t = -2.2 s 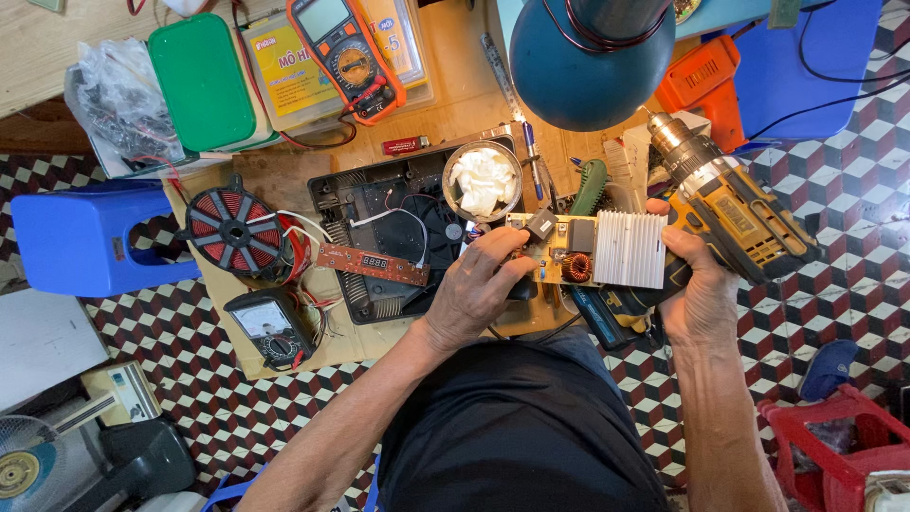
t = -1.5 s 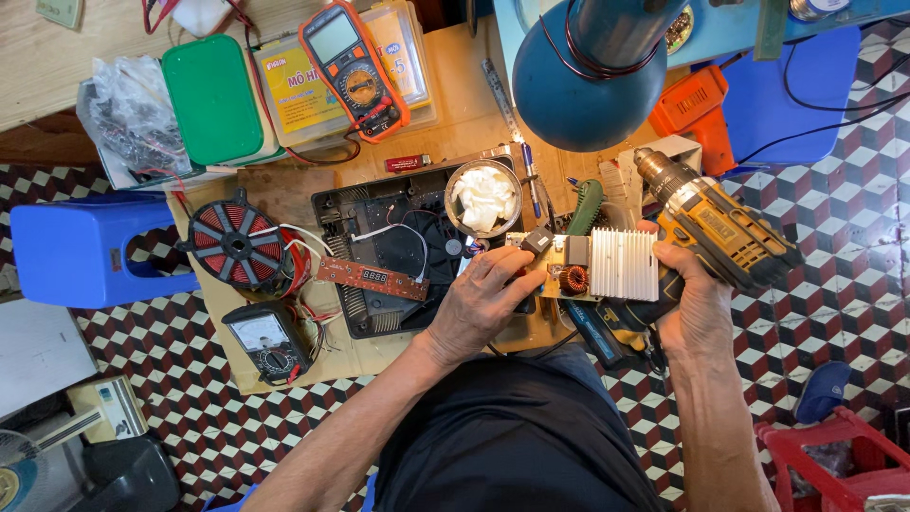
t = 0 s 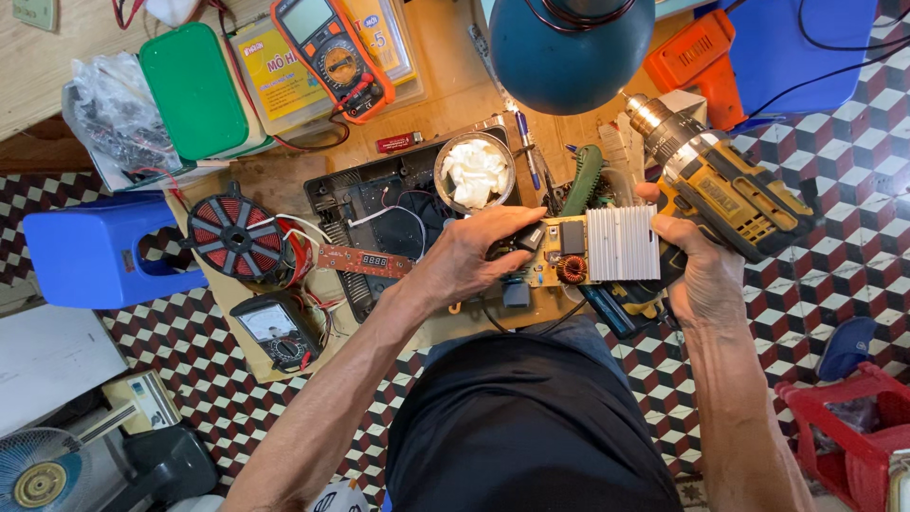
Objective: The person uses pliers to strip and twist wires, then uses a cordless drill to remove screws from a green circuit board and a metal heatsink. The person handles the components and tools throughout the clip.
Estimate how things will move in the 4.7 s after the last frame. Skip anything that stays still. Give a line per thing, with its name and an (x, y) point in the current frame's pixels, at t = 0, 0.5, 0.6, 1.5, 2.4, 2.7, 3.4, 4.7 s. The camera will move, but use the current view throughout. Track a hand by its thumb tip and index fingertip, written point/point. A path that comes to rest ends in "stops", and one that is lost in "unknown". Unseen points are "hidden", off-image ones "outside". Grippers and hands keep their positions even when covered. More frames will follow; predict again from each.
left hand: (529, 259)/(543, 210) (528, 263)/(539, 214) (526, 264)/(537, 212) (530, 264)/(539, 222) (533, 267)/(539, 230) (533, 267)/(539, 229) (532, 264)/(541, 225) (523, 278)/(537, 239)
right hand: (659, 223)/(675, 185) (659, 221)/(671, 184) (657, 220)/(669, 183) (655, 218)/(678, 173) (658, 213)/(677, 169) (658, 213)/(676, 169) (658, 215)/(676, 170) (661, 208)/(680, 163)

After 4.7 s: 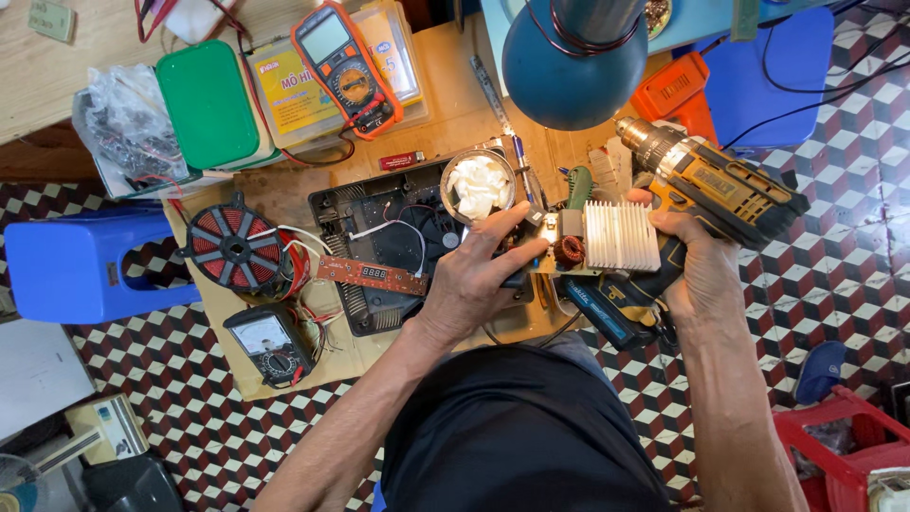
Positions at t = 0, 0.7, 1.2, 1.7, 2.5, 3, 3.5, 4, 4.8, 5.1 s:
circuit board with metal heatsink: (574, 239) (504, 177) (490, 172) stops
yellow and black cordless drill: (708, 195) (712, 254) (629, 273) (613, 272) (599, 265) (597, 268) (594, 253) stops
left hand: (523, 280)/(539, 240) (477, 208)/(479, 198) (468, 203)/(469, 203) (459, 207)/(467, 208) (461, 211)/(470, 212) (461, 212)/(467, 211) (472, 213)/(476, 207) (473, 211)/(474, 206) (471, 210)/(472, 212) (472, 210)/(473, 213)
right hand: (654, 216)/(670, 176) (662, 282)/(656, 257) (588, 296)/(583, 290) (570, 298)/(567, 288) (560, 296)/(559, 288) (560, 298)/(560, 291) (556, 280)/(553, 271) (551, 275)/(552, 264) (550, 278)/(554, 273) (552, 279)/(555, 274)

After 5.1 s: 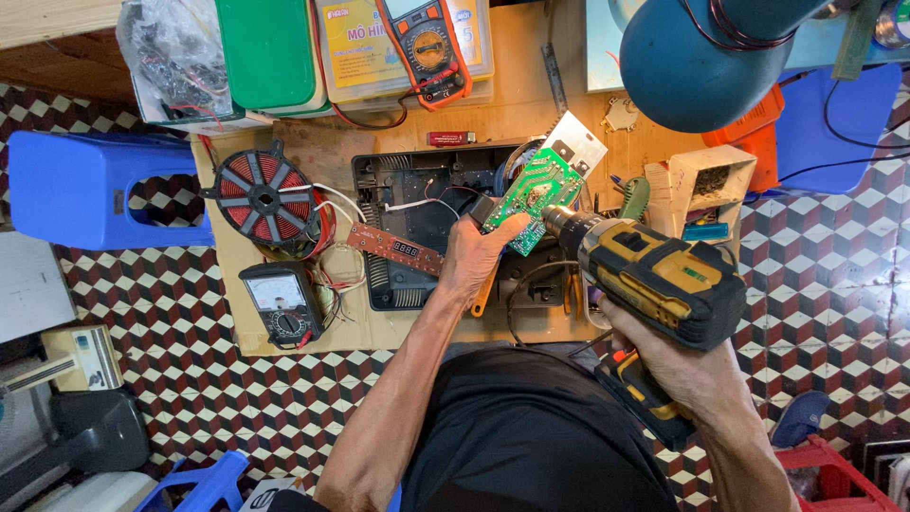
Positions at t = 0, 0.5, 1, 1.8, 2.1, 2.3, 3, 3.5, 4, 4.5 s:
yellow and black cordless drill: (653, 283) (649, 279) (649, 278) (646, 274) (647, 275) (646, 274) (659, 283) (699, 291) (678, 289) (680, 289)
right hand: (605, 308)/(605, 303) (602, 305)/(603, 294) (602, 303)/(605, 289) (604, 305)/(604, 292) (602, 301)/(603, 293) (601, 303)/(601, 292) (606, 307)/(607, 295) (641, 312)/(642, 297) (621, 311)/(616, 292) (626, 313)/(621, 294)

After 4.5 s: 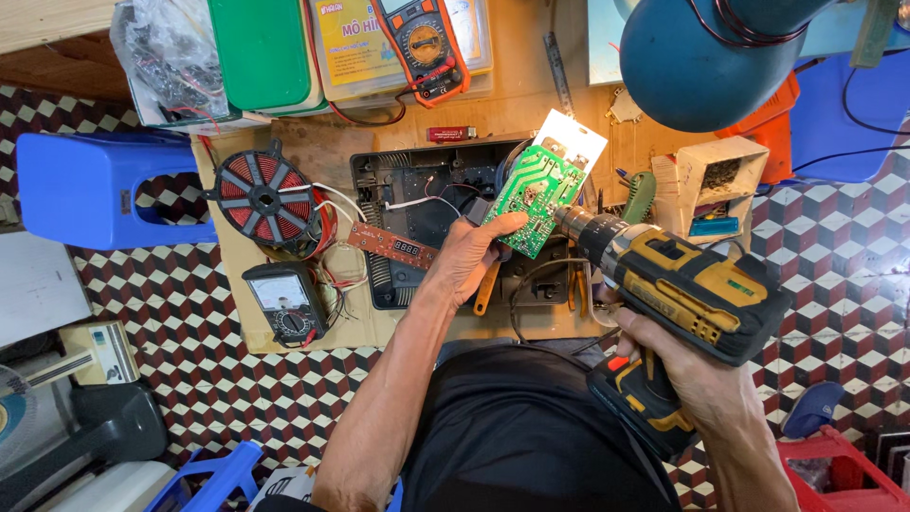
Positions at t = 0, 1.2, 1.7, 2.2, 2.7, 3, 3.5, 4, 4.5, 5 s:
yellow and black cordless drill: (681, 290) (670, 291) (664, 291) (663, 290) (662, 293) (661, 293) (736, 320) (796, 358) (677, 303) (676, 300)
right hand: (625, 314)/(620, 295) (617, 316)/(616, 302) (611, 317)/(608, 303) (612, 316)/(610, 305) (612, 318)/(611, 308) (612, 320)/(612, 305) (668, 337)/(660, 313) (733, 363)/(734, 332) (621, 322)/(617, 313) (625, 315)/(619, 299)

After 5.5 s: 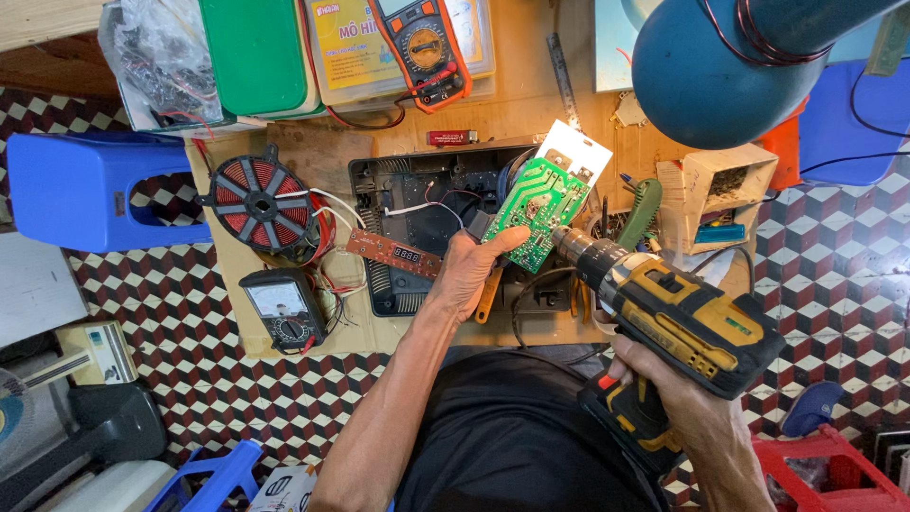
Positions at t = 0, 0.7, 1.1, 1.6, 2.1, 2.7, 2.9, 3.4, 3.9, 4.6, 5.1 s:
circuit board with metal heatsink: (546, 202) (545, 203) (547, 202) (546, 203) (545, 203) (544, 201) (543, 202) (542, 201) (543, 203) (595, 268) (608, 278)
yellow and black cordless drill: (677, 321) (662, 327) (668, 310) (683, 309) (677, 309) (676, 296) (672, 297) (672, 297) (685, 305) (756, 267) (742, 266)
left hand: (520, 235)/(526, 220) (522, 239)/(523, 231) (522, 233)/(530, 225) (520, 234)/(528, 219) (520, 236)/(527, 223) (520, 236)/(518, 234) (522, 237)/(519, 234) (521, 236)/(516, 233) (520, 237)/(524, 226) (547, 298)/(559, 272) (553, 307)/(573, 284)
right hand: (624, 341)/(623, 327) (617, 352)/(618, 338) (626, 343)/(628, 314) (631, 334)/(631, 326) (625, 334)/(626, 325) (625, 328)/(623, 310) (622, 328)/(620, 308) (620, 328)/(619, 311) (629, 328)/(627, 307) (725, 252)/(727, 233) (695, 271)/(709, 248)

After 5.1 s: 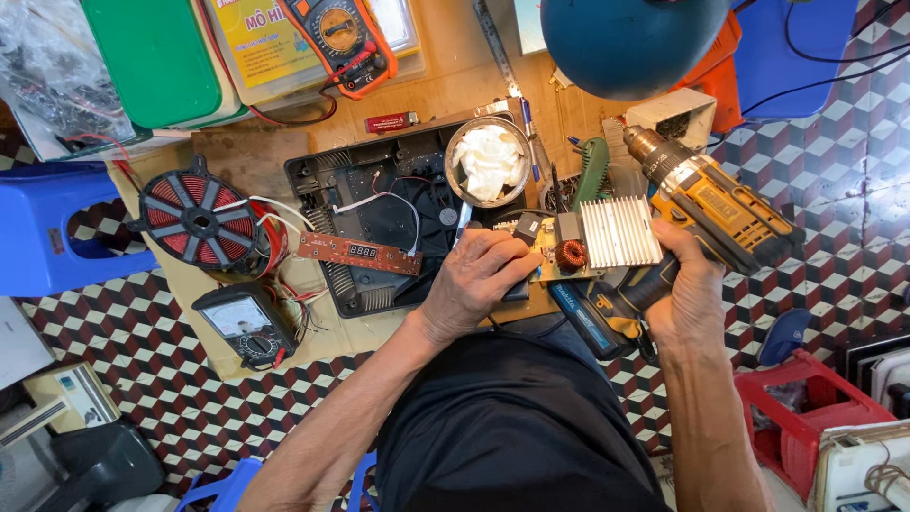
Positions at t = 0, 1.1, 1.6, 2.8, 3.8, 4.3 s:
yellow and black cordless drill: (707, 215) (725, 215) (730, 218) (741, 223) (731, 221) (724, 222)
right hand: (661, 226)/(674, 201) (669, 240)/(680, 212) (674, 240)/(678, 222) (678, 243)/(677, 227) (680, 241)/(670, 220) (675, 240)/(667, 217)

